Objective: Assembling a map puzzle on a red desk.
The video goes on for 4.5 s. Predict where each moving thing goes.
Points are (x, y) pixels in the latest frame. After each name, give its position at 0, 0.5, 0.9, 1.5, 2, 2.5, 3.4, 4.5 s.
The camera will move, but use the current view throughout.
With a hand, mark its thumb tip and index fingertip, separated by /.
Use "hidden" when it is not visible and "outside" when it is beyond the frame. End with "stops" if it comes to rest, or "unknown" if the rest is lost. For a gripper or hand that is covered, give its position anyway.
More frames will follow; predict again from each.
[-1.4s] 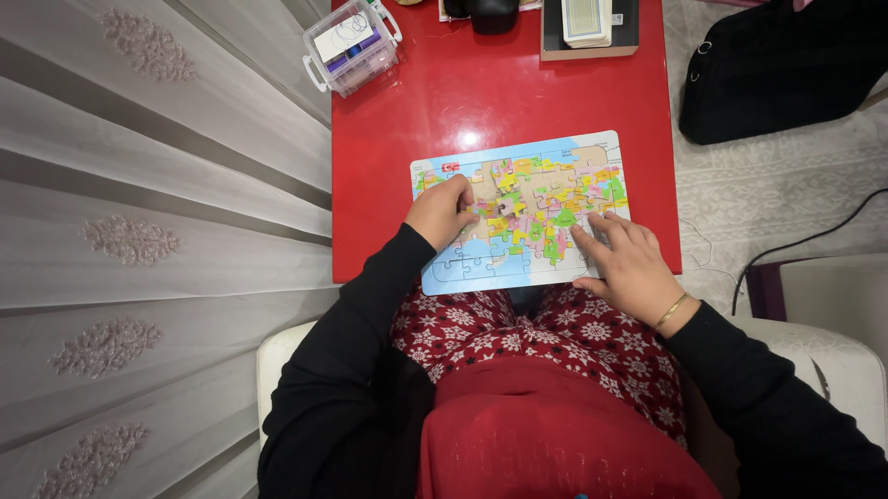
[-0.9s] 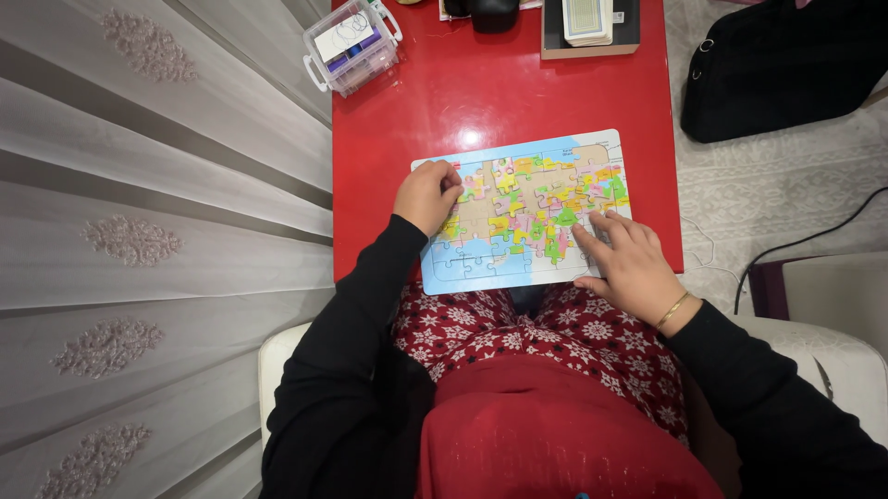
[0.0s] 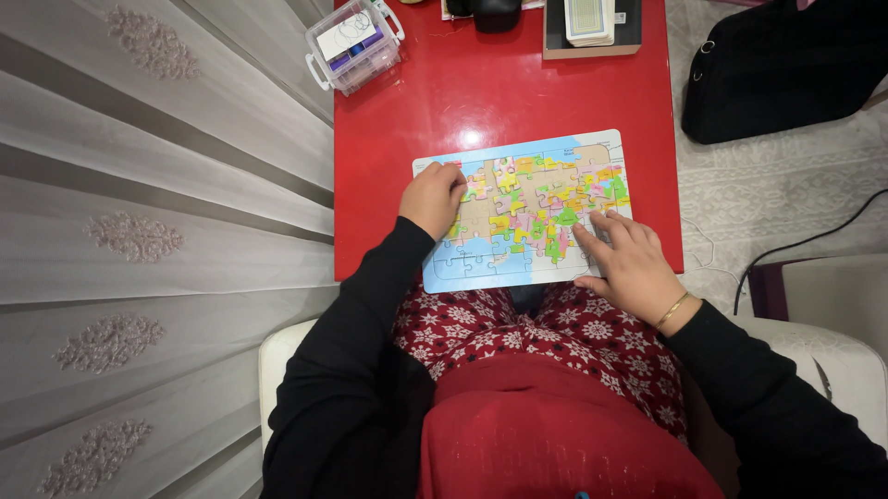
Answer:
pink, green and orange map puzzle piece: (473, 186) (471, 186) (470, 186) (473, 188) (492, 202) (504, 202) (511, 203) hidden
yellow and pale pink puzzle piece: (506, 173) (506, 173) (506, 173) (506, 173) (506, 173) (506, 173) (506, 173) (506, 152)
left hand: (464, 186)/(457, 184) (466, 207)/(454, 182) (467, 204)/(453, 184) (468, 204)/(452, 189) (478, 202)/(470, 196) (493, 199)/(488, 195) (500, 210)/(501, 202) (516, 228)/(519, 200)

